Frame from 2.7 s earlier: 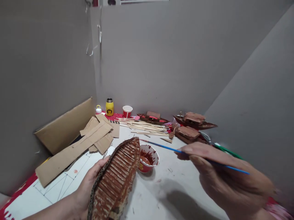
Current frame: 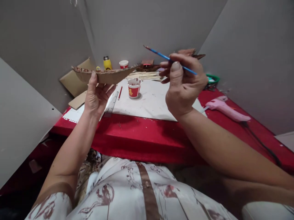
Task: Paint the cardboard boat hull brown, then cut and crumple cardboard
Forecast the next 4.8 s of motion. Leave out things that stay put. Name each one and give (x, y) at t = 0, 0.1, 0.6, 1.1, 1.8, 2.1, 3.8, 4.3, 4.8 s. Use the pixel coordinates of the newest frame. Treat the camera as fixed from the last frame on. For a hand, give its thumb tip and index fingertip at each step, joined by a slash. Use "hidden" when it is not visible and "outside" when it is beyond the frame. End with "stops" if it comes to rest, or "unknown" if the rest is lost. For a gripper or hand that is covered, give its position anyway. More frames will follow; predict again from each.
cardboard boat hull: (105, 75) (104, 77) (102, 82) (103, 85) (102, 86) (102, 85) hidden hidden (100, 89)
blue paintbrush: (169, 60) (170, 60) (167, 58) (160, 67) (154, 69) (155, 69) (131, 64) (128, 66) (125, 68)
left hand: (92, 70)/(103, 73) (95, 73)/(103, 75) (94, 80)/(99, 80) (96, 82)/(100, 82) stops
right hand: (176, 61)/(167, 56) (177, 63)/(167, 58) (169, 69)/(166, 58) (158, 76)/(158, 63) (153, 80)/(153, 65) (154, 79)/(153, 66) (129, 67)/(125, 65) (127, 67)/(123, 67) (126, 68)/(122, 68)

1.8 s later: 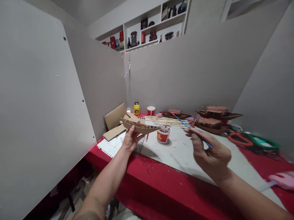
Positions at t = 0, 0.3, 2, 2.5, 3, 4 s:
blue paintbrush: (191, 130) (191, 129) (168, 119) (165, 119) (163, 121) (174, 118)
right hand: (190, 136)/(190, 128) (191, 136)/(189, 127) (166, 120)/(163, 119) (164, 120)/(161, 120) (163, 121)/(160, 121) (172, 115)/(174, 120)

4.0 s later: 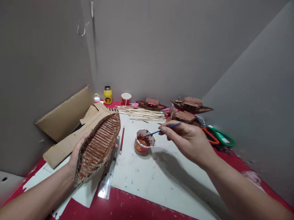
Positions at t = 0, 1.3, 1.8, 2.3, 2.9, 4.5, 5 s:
cardboard boat hull: (98, 147) (104, 163) (104, 163) (105, 163) hidden (101, 163) (99, 162)
blue paintbrush: (162, 130) (132, 134) (136, 136) (145, 136) (142, 141) (194, 124) (151, 135)
left hand: (94, 132)/(112, 137) (104, 141)/(122, 150) (106, 141)/(125, 155) (106, 141)/(126, 153) unknown
right hand: (160, 127)/(161, 133) (129, 130)/(128, 134) (135, 133)/(133, 136) (143, 135)/(139, 135) (140, 143)/(134, 139) (184, 121)/(176, 121) (147, 134)/(147, 138)

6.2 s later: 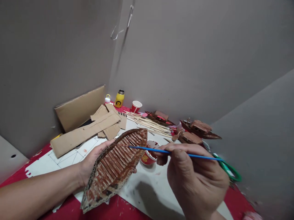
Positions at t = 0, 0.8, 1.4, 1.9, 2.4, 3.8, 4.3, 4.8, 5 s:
blue paintbrush: (172, 153) (175, 151) (161, 175) (162, 172) (159, 163) (166, 148) (188, 148) (171, 161) (157, 172)
left hand: (117, 142)/(132, 155) (116, 141)/(133, 155) (115, 142)/(127, 152) (115, 142)/(128, 153) (116, 142)/(128, 157) unknown
right hand: (172, 149)/(171, 150) (170, 147)/(171, 145) (156, 174)/(154, 169) (159, 173)/(155, 168) (159, 167)/(156, 163) (161, 145)/(158, 148) (190, 148)/(187, 148) unknown

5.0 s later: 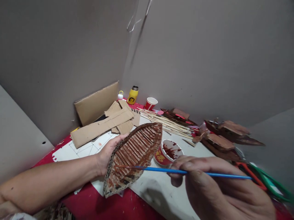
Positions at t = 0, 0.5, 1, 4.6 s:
blue paintbrush: (184, 172) (172, 171) (176, 177) (229, 143)
right hand: (191, 169)/(187, 169) (176, 169)/(172, 168) (181, 176)/(175, 175) (210, 148)/(217, 140)

